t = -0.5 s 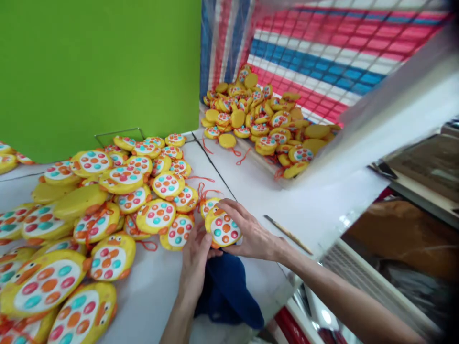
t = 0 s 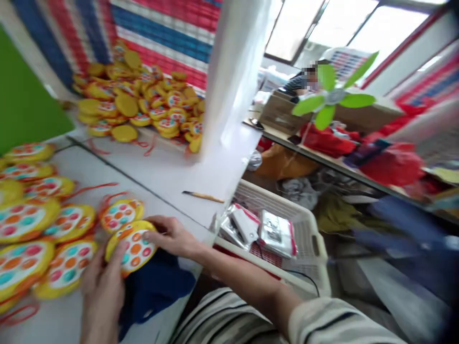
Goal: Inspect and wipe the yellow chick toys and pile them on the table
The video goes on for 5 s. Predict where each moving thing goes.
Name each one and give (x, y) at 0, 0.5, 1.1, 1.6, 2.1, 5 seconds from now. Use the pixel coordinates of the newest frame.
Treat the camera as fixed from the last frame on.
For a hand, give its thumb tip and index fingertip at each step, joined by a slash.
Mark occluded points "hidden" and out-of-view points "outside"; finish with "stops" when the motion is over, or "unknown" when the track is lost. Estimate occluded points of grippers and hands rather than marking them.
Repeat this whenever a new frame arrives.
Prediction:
yellow chick toy: (133, 247) (141, 241) (122, 255) (101, 275) (91, 281) hidden
yellow chick toy: (124, 133) (124, 133) (124, 133) (124, 133) (124, 133) (114, 147)
right hand: (143, 236)/(139, 225) (148, 225)/(143, 221) (144, 237)/(140, 226) (134, 246)/(131, 240) (126, 270)/(127, 234) (123, 127)/(125, 131)

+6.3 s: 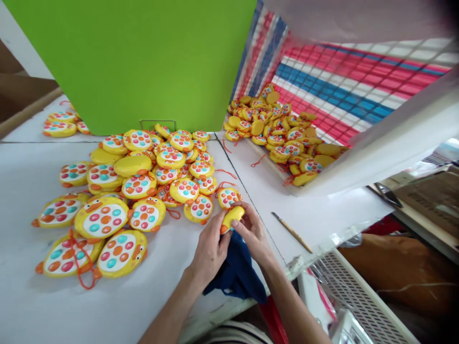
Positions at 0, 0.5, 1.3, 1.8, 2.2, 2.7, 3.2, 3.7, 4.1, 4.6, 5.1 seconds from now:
yellow chick toy: (232, 218) (229, 223) (228, 222) (227, 224) (225, 222) (220, 218) (221, 220) (234, 234) (240, 234) stops
left hand: (230, 230)/(230, 210) (230, 221)/(225, 212) (222, 215)/(223, 210) (228, 219)/(224, 215) (234, 229)/(223, 211) (211, 215)/(225, 221) (213, 215)/(228, 231) (222, 216)/(226, 228) (240, 239)/(243, 226) (240, 238)/(246, 223) (238, 234)/(243, 221)
right hand: (232, 219)/(233, 204) (246, 211)/(240, 205) (239, 222)/(238, 209) (233, 219)/(232, 208) (237, 217)/(233, 205) (241, 216)/(230, 213) (237, 227)/(240, 209) (236, 242)/(239, 226) (245, 242)/(245, 228) (243, 239)/(243, 228) (240, 235)/(241, 227)

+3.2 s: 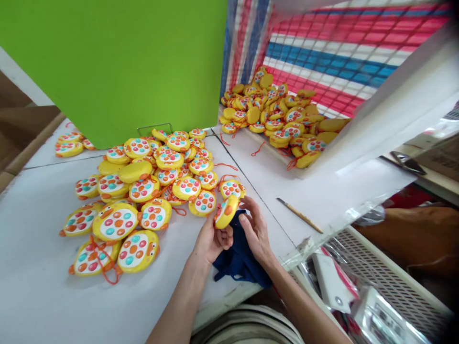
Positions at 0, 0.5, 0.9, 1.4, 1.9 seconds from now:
yellow chick toy: (227, 212) (240, 223) (246, 223) stops
left hand: (216, 208)/(232, 221) (223, 207)/(230, 218) (243, 227)/(245, 214) (244, 226)/(248, 211) (241, 222)/(245, 210)
right hand: (239, 216)/(241, 199) (239, 230)/(241, 214) (248, 229)/(247, 216) (247, 227)/(246, 217) (244, 223)/(244, 216)

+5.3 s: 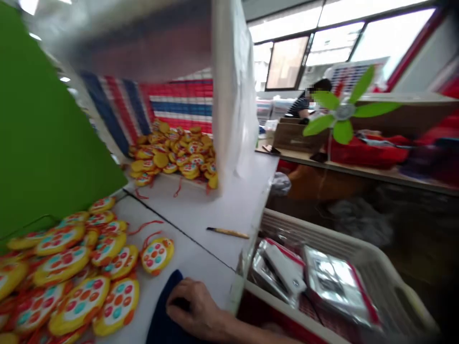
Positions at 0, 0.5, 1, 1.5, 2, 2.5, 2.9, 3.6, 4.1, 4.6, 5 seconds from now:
yellow chick toy: hidden hidden (182, 204) (129, 298) (127, 319) (115, 329) (107, 341) (126, 323) (118, 340) (128, 325) (128, 323)
dark blue cloth: (166, 313) outside stops
right hand: (169, 308)/(164, 308) (203, 198)/(199, 199) (190, 205)/(181, 200) (152, 276)/(146, 270) (135, 306)/(138, 297) (121, 322)/(126, 300) (111, 343)/(116, 314) (141, 309)/(144, 285) (132, 324)/(136, 300) (148, 299)/(147, 284) (147, 298)/(144, 286)

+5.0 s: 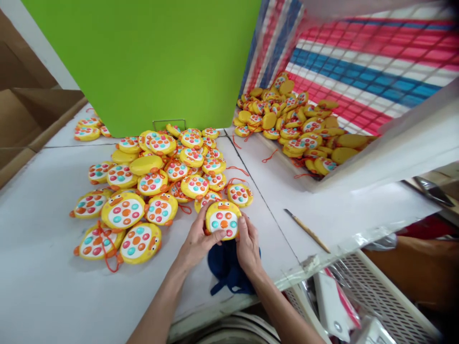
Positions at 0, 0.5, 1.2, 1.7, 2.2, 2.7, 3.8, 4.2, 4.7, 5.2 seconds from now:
yellow chick toy: (223, 220) (219, 223) (221, 218) (222, 220) (222, 220) (220, 224) (206, 160) (162, 123) hidden hidden
yellow chick toy: hidden hidden hidden hidden hidden hidden hidden hidden (327, 165) (316, 158)
left hand: (226, 229)/(214, 202) (213, 215)/(213, 205) (227, 229)/(211, 202) (217, 218)/(211, 200) (223, 223)/(214, 203) (209, 213)/(215, 206) (204, 210)/(209, 212) (208, 212)/(211, 214) (215, 218)/(211, 216) unknown
right hand: (240, 217)/(232, 207) (236, 220)/(229, 209) (233, 220)/(230, 206) (234, 220)/(232, 206) (237, 219)/(233, 207) (234, 219)/(229, 205) (216, 154)/(212, 155) (242, 162)/(240, 160) (299, 165)/(304, 156) (312, 163)/(316, 154)

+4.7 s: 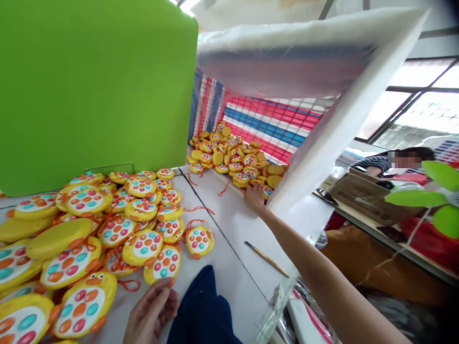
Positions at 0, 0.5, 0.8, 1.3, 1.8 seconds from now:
yellow chick toy: (266, 193) (257, 188) (219, 220) (178, 267) (166, 291)
right hand: (248, 196)/(249, 187) (256, 193)/(257, 185) (222, 216)/(220, 210) (188, 256)/(184, 244) (186, 271)/(181, 261)

